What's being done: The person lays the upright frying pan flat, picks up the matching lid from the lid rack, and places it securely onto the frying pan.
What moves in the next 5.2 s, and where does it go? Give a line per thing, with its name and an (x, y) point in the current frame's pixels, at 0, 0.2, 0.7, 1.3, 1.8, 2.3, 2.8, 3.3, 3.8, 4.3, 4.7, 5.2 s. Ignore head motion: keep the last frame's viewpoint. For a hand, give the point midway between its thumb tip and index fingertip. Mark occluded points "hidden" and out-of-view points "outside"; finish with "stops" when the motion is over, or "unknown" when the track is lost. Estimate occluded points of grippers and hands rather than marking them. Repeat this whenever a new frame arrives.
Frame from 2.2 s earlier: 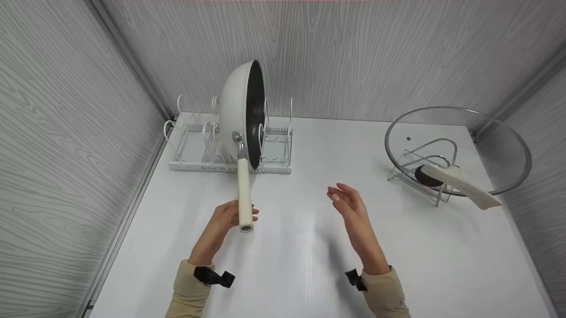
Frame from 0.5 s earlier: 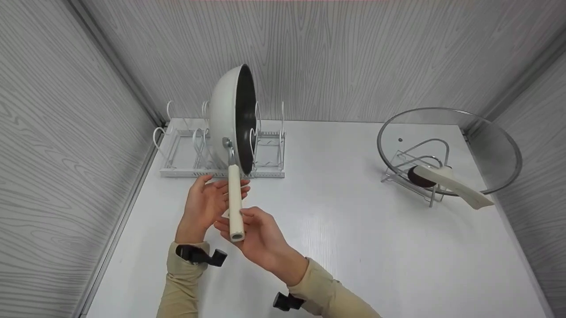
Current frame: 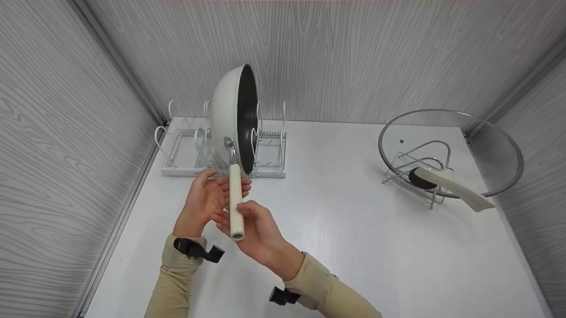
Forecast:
white frying pan with dark interior: (234, 120) (234, 120) (234, 120) (234, 120) (235, 120) (235, 119) (232, 115) (226, 109) (221, 99) (222, 89) (225, 87) (234, 81)
left hand: (228, 169) (231, 169) (235, 167) (236, 167) (241, 170) (242, 171) (243, 174) (242, 179) (242, 182) (246, 185) (250, 185) (257, 186)
right hand: (228, 199) (228, 197) (223, 198) (219, 202) (219, 203) (219, 206) (223, 217) (224, 232) (224, 244) (228, 249) (232, 253) (236, 253)

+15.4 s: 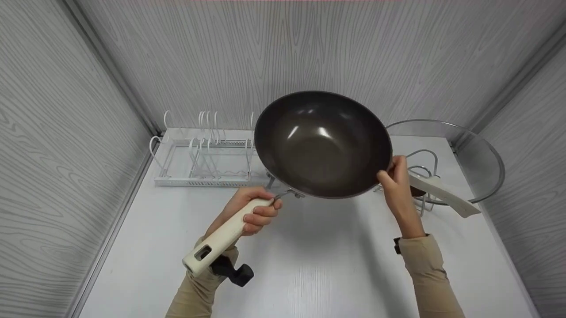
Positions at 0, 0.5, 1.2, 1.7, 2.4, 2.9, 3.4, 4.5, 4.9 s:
white frying pan with dark interior: (322, 147) (328, 170) (326, 197) (325, 202) (325, 203) (323, 205) (320, 208) stops
left hand: (270, 198) (269, 215) (269, 231) (270, 230) (270, 226) (262, 226) (257, 224) (252, 229) (259, 239)
right hand: (378, 167) (382, 196) (376, 221) (372, 225) (367, 226) (360, 235) (353, 242) (361, 240) (369, 236)

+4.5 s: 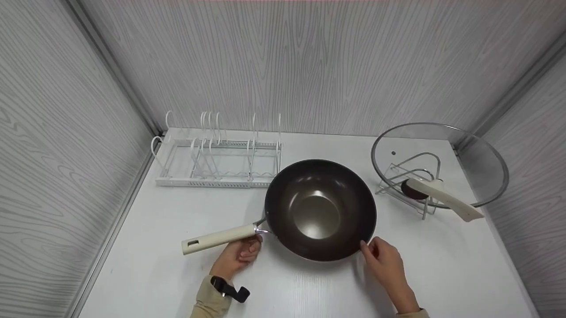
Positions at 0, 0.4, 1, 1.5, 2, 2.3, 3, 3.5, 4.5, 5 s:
glass lid with cream handle: (440, 166) (440, 166) (440, 166) (440, 166) (440, 166) (440, 166) (440, 166) (440, 166) (440, 166) (454, 157)
left hand: (253, 231) (260, 241) (274, 226) (295, 209) (345, 193) (368, 189) (385, 182) (400, 187) stops
right hand: (362, 243) (371, 239) (392, 227) (428, 208) (441, 199) (441, 195) (440, 195) (440, 193) (435, 191) (444, 183)

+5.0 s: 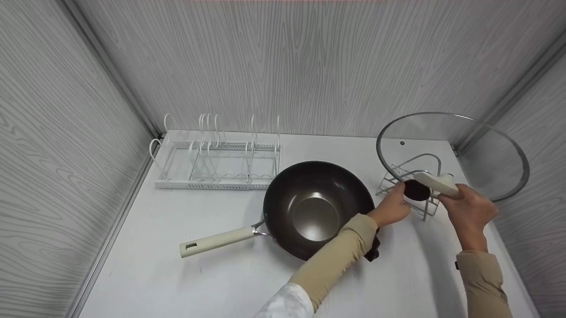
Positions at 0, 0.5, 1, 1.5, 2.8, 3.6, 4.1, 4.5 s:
glass lid with cream handle: (453, 158) (467, 155) (487, 151) (494, 156) (471, 175) (415, 169) (368, 176) (354, 181)
left hand: (400, 188) (404, 184) (407, 188) (406, 199) (306, 217) (246, 228) (239, 228) (238, 225)
right hand: (444, 184) (452, 181) (473, 186) (477, 194) (452, 219) (406, 216) (380, 213) (369, 208)

